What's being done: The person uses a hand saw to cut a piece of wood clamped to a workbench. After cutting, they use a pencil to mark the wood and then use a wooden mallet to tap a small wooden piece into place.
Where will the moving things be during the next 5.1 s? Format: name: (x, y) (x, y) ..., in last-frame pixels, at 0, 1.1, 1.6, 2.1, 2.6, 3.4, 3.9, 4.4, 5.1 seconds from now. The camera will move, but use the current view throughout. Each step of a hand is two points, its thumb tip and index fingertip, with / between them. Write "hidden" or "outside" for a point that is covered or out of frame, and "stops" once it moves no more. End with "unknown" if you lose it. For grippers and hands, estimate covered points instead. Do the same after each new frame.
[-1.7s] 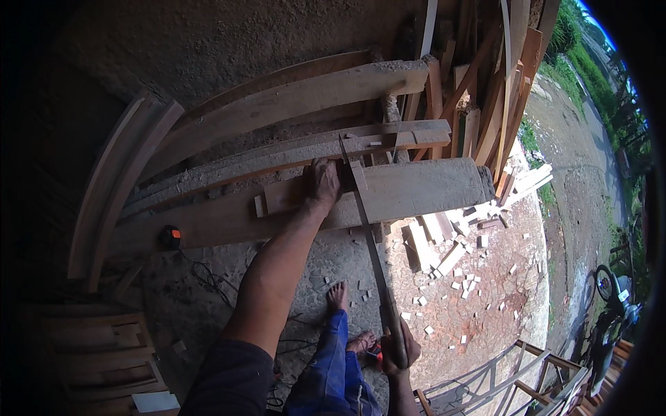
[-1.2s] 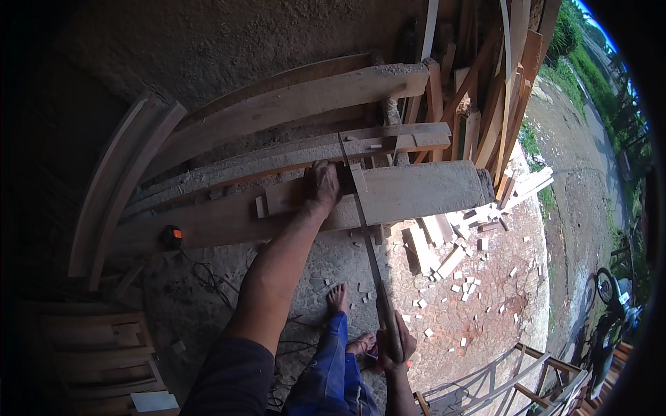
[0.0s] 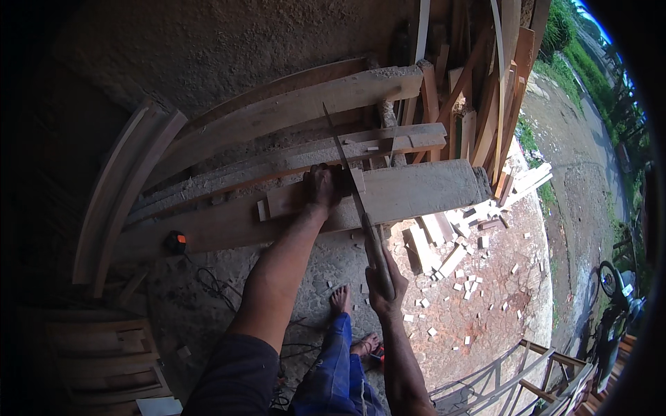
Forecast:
hand saw: (359, 205) (366, 202) (363, 195) (432, 194) (427, 221) (431, 178) (397, 129) (380, 124) (389, 129)
short wooden board with tenon ends: (303, 196) (307, 204) (306, 200) (308, 203) (316, 198) (341, 217) (260, 274) (230, 287) (205, 335)
left hand: (336, 180)/(334, 176) (340, 192)/(335, 185) (340, 188)/(334, 186) (355, 174)/(349, 175) (342, 192)/(329, 165) (365, 227)/(353, 192) (265, 265)/(237, 250) (225, 275)/(204, 260) (206, 326)/(187, 323)
right hand: (370, 273)/(386, 250) (374, 284)/(390, 252) (369, 280)/(385, 250) (426, 309)/(455, 284) (422, 325)/(451, 300) (457, 257)/(471, 228) (418, 182)/(400, 171) (400, 206)/(383, 186) (376, 286)/(372, 284)

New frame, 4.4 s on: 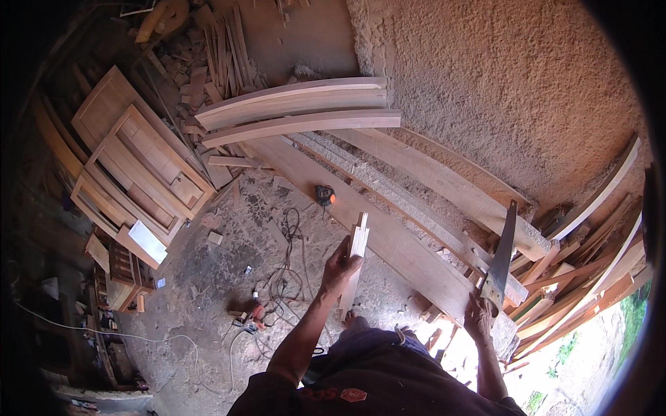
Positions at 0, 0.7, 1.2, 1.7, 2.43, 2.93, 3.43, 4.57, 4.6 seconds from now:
short wooden board with tenon ends: (353, 266) (291, 266) (284, 267) (314, 208) (313, 162) (330, 163) (335, 181) (410, 238) (415, 240)
long wooden beam: (297, 123) (297, 123) (297, 123) (297, 123) (297, 123) (297, 123) (297, 123) (326, 174) (332, 178)
orange pencil: hidden hidden hidden (420, 283) (336, 183) (357, 179) hidden (429, 223) (434, 226)
black and orange tape measure: (325, 194) (325, 194) (325, 194) (325, 194) (325, 197) (342, 192) (330, 184) (379, 239) (384, 242)
left hand: (360, 259)/(352, 235) (300, 264)/(283, 246) (293, 262)/(278, 250) (318, 202)/(310, 193) (316, 156)/(311, 150) (341, 160)/(341, 149) (353, 178)/(363, 170) (302, 170)/(312, 160) (304, 174)/(315, 165)
right hand: (465, 315)/(469, 296) (408, 342)/(406, 339) (403, 317)/(400, 309) (436, 280)/(426, 275) (320, 207)/(333, 192) (346, 195)/(347, 190) (333, 175)/(327, 186) (407, 236)/(398, 234) (410, 241)/(401, 237)

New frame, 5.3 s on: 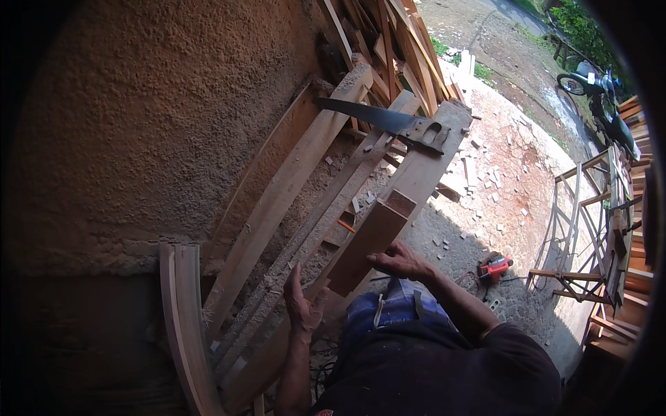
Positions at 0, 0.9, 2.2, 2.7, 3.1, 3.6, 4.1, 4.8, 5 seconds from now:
short wooden board with tenon ends: (364, 248) (347, 248) (358, 253) stops
long wooden beam: (310, 302) (322, 289) stops
orange pencil: (349, 228) (395, 166) (363, 207) (363, 205) (362, 206) (354, 205) (356, 202) (359, 192) (390, 161)
left hand: (332, 292)/(301, 268) (344, 269)/(328, 260) (368, 253)/(356, 243) stops
right hand: (370, 257)/(368, 259) (402, 198)/(401, 179) (393, 221)/(387, 211) (392, 218)/(384, 209) (392, 219)/(383, 209) (390, 223)/(377, 208) (389, 223)/(378, 208) (393, 214)/(377, 198) (410, 198)/(394, 184)

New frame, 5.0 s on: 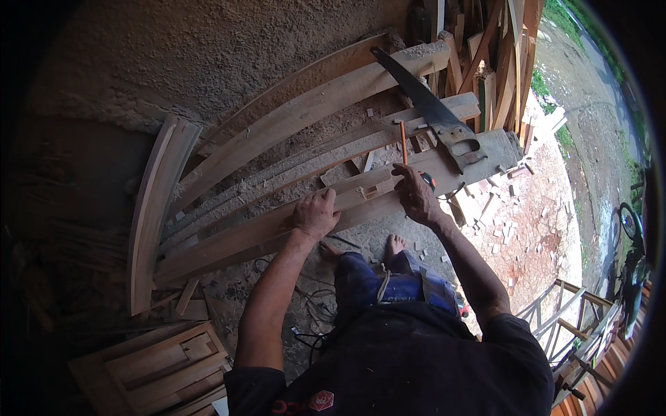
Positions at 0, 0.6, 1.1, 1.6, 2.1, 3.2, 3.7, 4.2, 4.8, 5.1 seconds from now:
short wooden board with tenon ends: (328, 205) (328, 204) (330, 208) (330, 207) (330, 208) (330, 209) (332, 209) (330, 209) (325, 206) (327, 168)
orange pencil: (404, 146) (417, 184) (412, 221) (399, 218) (396, 210) (410, 175) (382, 177) (381, 177) (436, 154) (414, 181)
left hand: (336, 212)/(329, 197) (337, 215)/(329, 201) (339, 217)/(331, 202) (339, 214)/(331, 201) (339, 214)/(331, 201) (341, 215)/(332, 200) (341, 215)/(332, 201) (340, 215)/(332, 201) (343, 207)/(325, 194) (331, 159)/(326, 160)
right hand: (400, 192)/(393, 169) (407, 190)/(406, 179) (409, 211)/(398, 201) (387, 214)/(387, 208) (386, 213)/(381, 203) (397, 182)/(394, 179) (382, 179)/(376, 183) (380, 181)/(374, 183) (420, 160)/(413, 164) (402, 193)/(402, 182)

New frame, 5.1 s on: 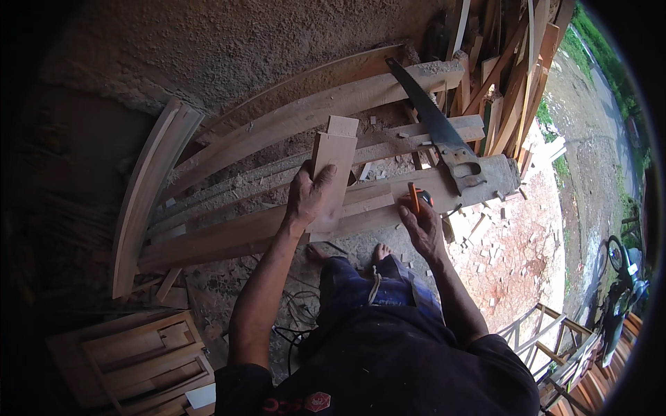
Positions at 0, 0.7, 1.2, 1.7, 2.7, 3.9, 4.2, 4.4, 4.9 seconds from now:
short wooden board with tenon ends: (330, 177) (517, 183) (508, 175) (498, 171) stops
orange pencil: (414, 199) (491, 189) (521, 185) (506, 173) hidden hidden hidden hidden hidden
wooden marking gauge: hidden hidden hidden hidden (592, 360) (592, 360) (592, 360) (592, 360) (603, 344)
left hand: (334, 168)/(329, 168) (382, 255)/(381, 225) (324, 249)/(319, 235) (342, 251)/(339, 238) (366, 260)/(377, 250) (519, 295)/(520, 288) (533, 273)/(534, 265) (530, 253)/(535, 247) (549, 267)/(553, 258)
right hand: (401, 210)/(402, 198) (510, 192)/(506, 190) (512, 185)/(509, 182) (501, 179)/(509, 171) (367, 343)/(368, 336) (547, 353)/(552, 350) (584, 364)/(584, 369) (586, 363)/(586, 371) (600, 347)/(601, 349)

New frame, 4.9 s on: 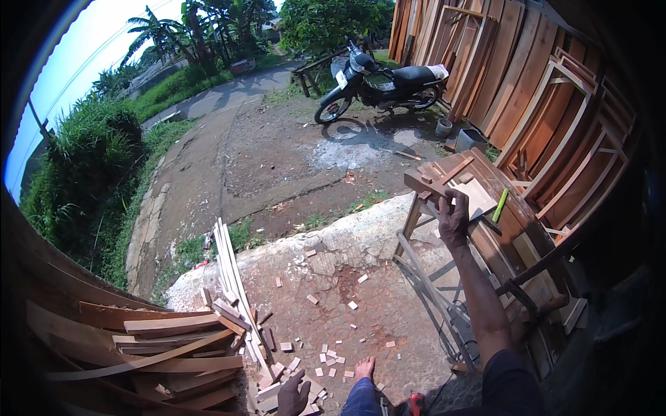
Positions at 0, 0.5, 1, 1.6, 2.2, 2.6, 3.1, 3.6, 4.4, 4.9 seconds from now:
wooden marking gauge: (432, 188) outside outside outside outside outside outside outside outside outside
left hand: (308, 387)/(298, 373) outside outside unknown
right hand: (437, 203)/(441, 195) outside outside outside outside outside outside outside outside outside

